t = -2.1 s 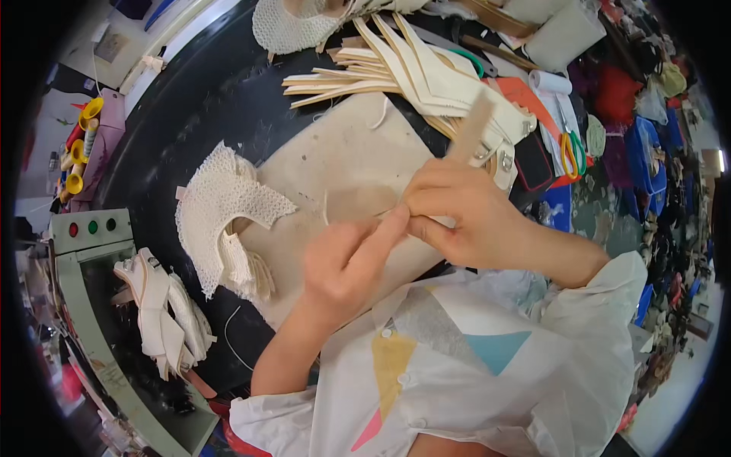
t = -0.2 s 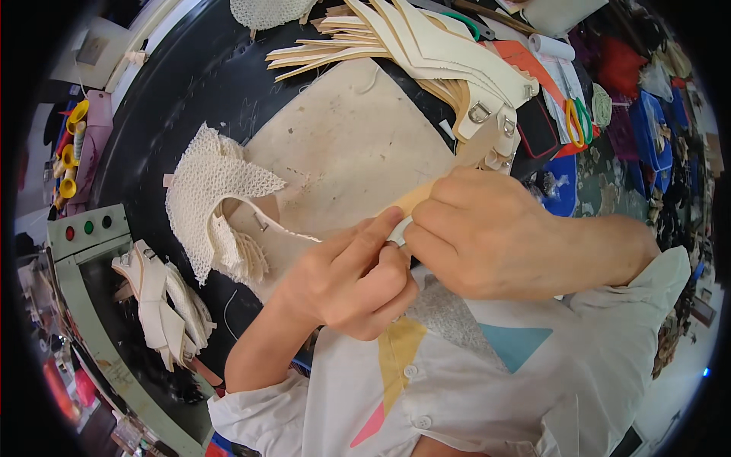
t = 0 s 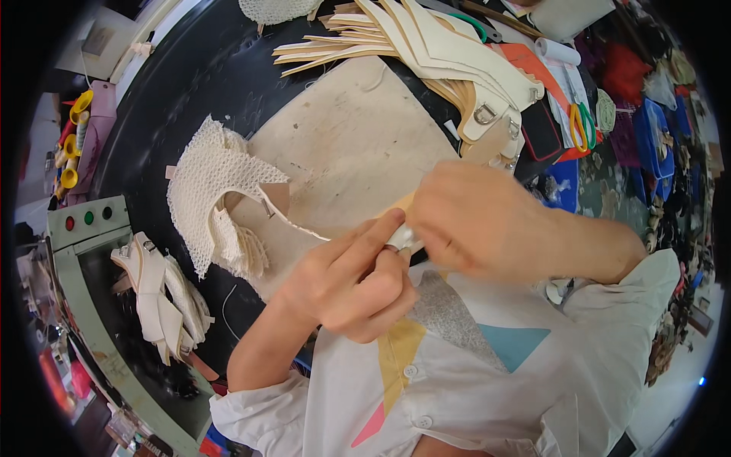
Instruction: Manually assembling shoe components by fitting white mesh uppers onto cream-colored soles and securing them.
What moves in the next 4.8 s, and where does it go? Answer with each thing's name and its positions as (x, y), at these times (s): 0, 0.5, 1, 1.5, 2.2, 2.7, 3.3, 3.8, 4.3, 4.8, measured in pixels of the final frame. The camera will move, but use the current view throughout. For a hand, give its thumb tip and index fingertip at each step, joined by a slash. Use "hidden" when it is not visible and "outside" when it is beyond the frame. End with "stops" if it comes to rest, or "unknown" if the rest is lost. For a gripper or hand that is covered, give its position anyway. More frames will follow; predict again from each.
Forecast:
cream leather strap with buckle: (397, 228) (408, 224) (415, 153) (338, 200) (367, 192) (386, 227) (355, 234) (368, 208) (362, 200) (343, 187)
white woven mesh upper: (206, 177) (206, 177) (210, 181) (274, 126) (288, 176) (277, 159) (277, 161) (315, 152) (276, 164) (277, 143)
left hand: (391, 248)/(383, 271) (377, 262)/(366, 259) (213, 256)/(213, 245) (292, 247)/(284, 215) (318, 243)/(308, 207) (335, 261)/(300, 215) (333, 269)/(297, 227) (338, 245)/(329, 208) (338, 234)/(333, 212) (309, 212)/(308, 203)
right hand: (434, 222)/(436, 214) (460, 258)/(410, 172) (413, 141)/(405, 110) (322, 226)/(314, 207) (352, 214)/(345, 199) (371, 236)/(364, 207) (356, 211)/(348, 177) (349, 233)/(334, 203) (346, 215)/(336, 194) (347, 144)/(347, 129)

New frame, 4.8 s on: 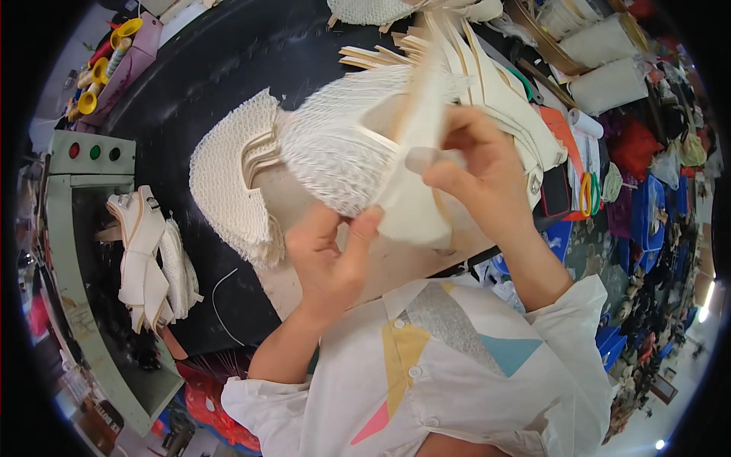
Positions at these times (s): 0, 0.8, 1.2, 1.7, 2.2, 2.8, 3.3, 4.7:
cream leather strap with buckle: (413, 200) (418, 213) (416, 187) (407, 196) (383, 177) (398, 191) (414, 191) (426, 135)
white woven mesh upper: (337, 137) (337, 170) (355, 155) (329, 164) (313, 158) (335, 160) (340, 162) (329, 183)
left hand: (370, 214)/(368, 205) (337, 202)/(353, 202) (398, 227)/(402, 231) (397, 222)/(396, 240) (377, 189)/(383, 203) (375, 268)/(385, 260) (408, 268)/(418, 269) (326, 260)/(346, 238)
right hand: (434, 163)/(432, 150) (428, 221)/(454, 172) (416, 250)/(412, 215) (425, 263)/(428, 252) (417, 255)/(414, 250) (431, 258)/(430, 220) (449, 272)/(441, 254) (505, 71)/(497, 66)

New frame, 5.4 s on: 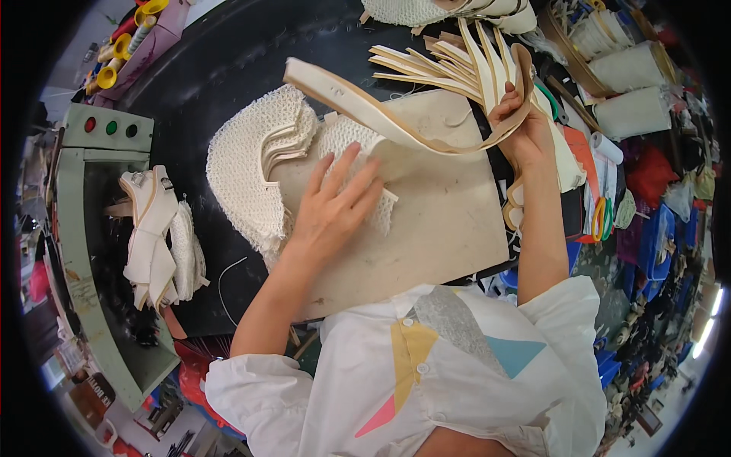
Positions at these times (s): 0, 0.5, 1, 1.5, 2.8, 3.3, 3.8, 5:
cream leather strap with buckle: (468, 146) (450, 182) (451, 238) (435, 251) (448, 269) (438, 249) (434, 252) (427, 251)
white woven mesh upper: (348, 143) (358, 172) (346, 212) (329, 186) (367, 178) (345, 180) (336, 182) (328, 183)
left hand: (360, 203)/(384, 184) (341, 245)/(360, 227) (340, 179)/(342, 172) (353, 133)/(351, 143) (371, 216)/(398, 216) (364, 216)/(391, 224) (362, 230)/(395, 231) (395, 254)/(404, 235)
right hand: (521, 92)/(508, 85) (508, 103)/(490, 92) (516, 172)/(492, 165) (481, 232)/(463, 229) (457, 247)/(440, 236) (453, 234)/(446, 174) (448, 231)/(441, 209) (448, 230)/(449, 219)

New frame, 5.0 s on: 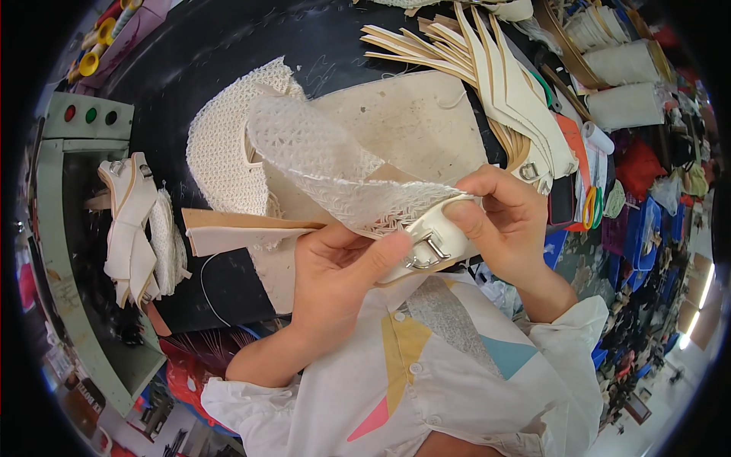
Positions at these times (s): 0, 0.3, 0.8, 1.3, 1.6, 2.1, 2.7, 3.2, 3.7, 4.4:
cream leather strap with buckle: (428, 234) (411, 199) (408, 190) (402, 196) (432, 261) (454, 293) (398, 193) (356, 195) (365, 191) outside
white woven mesh upper: (320, 160) (301, 147) (307, 140) (298, 155) (342, 177) (341, 191) (322, 141) (411, 140) (391, 136) outside
left hand: (395, 237)/(403, 216) (396, 241)/(393, 210) (398, 243)/(402, 216) (393, 247)/(394, 219) (388, 254)/(396, 230) (404, 298)/(418, 287) (388, 242)/(380, 205) (399, 235)/(400, 226) (378, 212)/(377, 204) (342, 215)/(345, 202)
right hand: (450, 211)/(451, 200) (442, 220)/(445, 208) (438, 254)/(434, 217) (432, 240)/(422, 200) (444, 244)/(423, 222) (442, 285)/(437, 282) (422, 259)/(412, 239) (428, 242)/(410, 214) (429, 224)/(415, 204) outside

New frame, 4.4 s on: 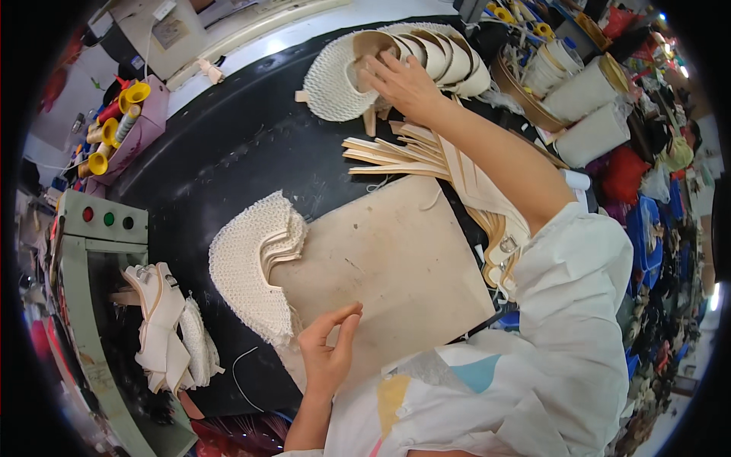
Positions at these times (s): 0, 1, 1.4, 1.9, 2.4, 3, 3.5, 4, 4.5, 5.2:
cream leather strap with buckle: (383, 51) (382, 142) (382, 142) (382, 142) (382, 142) (382, 142) (382, 142) (382, 142) (382, 142) hidden
white woven mesh upper: (331, 82) (337, 122) stops
cream leather strap with buckle: (489, 177) (436, 286) (385, 312) (372, 322) (352, 321) (420, 351) (405, 343) (523, 279) (361, 312) (387, 324)
white woven mesh upper: (236, 257) (236, 257) (236, 257) (236, 257) (236, 257) (236, 257) (236, 257) (237, 256) (237, 227) (302, 254)
left hand: (353, 319)/(354, 308) (436, 296)/(436, 277) (403, 344)/(421, 342) (388, 365)/(401, 365) (367, 358)/(376, 348) (410, 376)/(407, 378) (393, 359)/(393, 370) (294, 305)/(288, 296) (293, 299)/(300, 296) (315, 346)/(294, 304)
right hand: (389, 89)/(376, 73) (457, 311)/(476, 291) (422, 330)/(429, 332) (395, 335)/(405, 338) (417, 351)/(405, 335) (450, 379)/(447, 369) (557, 321)/(548, 316) (528, 287)/(522, 251) (348, 335)/(344, 315) (361, 350)/(352, 333)

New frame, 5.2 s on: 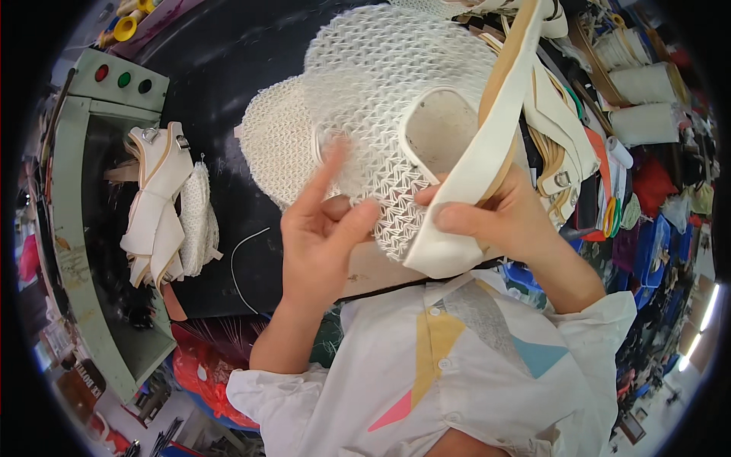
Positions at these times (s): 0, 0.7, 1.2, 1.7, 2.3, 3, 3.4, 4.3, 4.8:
cream leather strap with buckle: (463, 200) (500, 216) (491, 218) (495, 227) (488, 222) (519, 210) (502, 221) (485, 184) (479, 182)
white woven mesh upper: (377, 97) (412, 151) (401, 145) (411, 141) (458, 144) (448, 120) (468, 124) (414, 135) (411, 132)
left hand: (371, 210)/(352, 154) (424, 222)/(431, 186) (436, 237)/(434, 191) (425, 262)/(423, 211) (458, 232)/(429, 164) (475, 223)/(479, 201) (468, 218)/(469, 205) (459, 192)/(467, 191) (454, 182)/(456, 170)
right hand: (441, 218)/(424, 198) (486, 225)/(477, 207) (474, 216)/(469, 201) (486, 235)/(492, 201) (491, 220)/(481, 208) (504, 215)/(497, 203) (510, 202)/(504, 193) (558, 160)/(547, 160) (557, 161)/(548, 162)

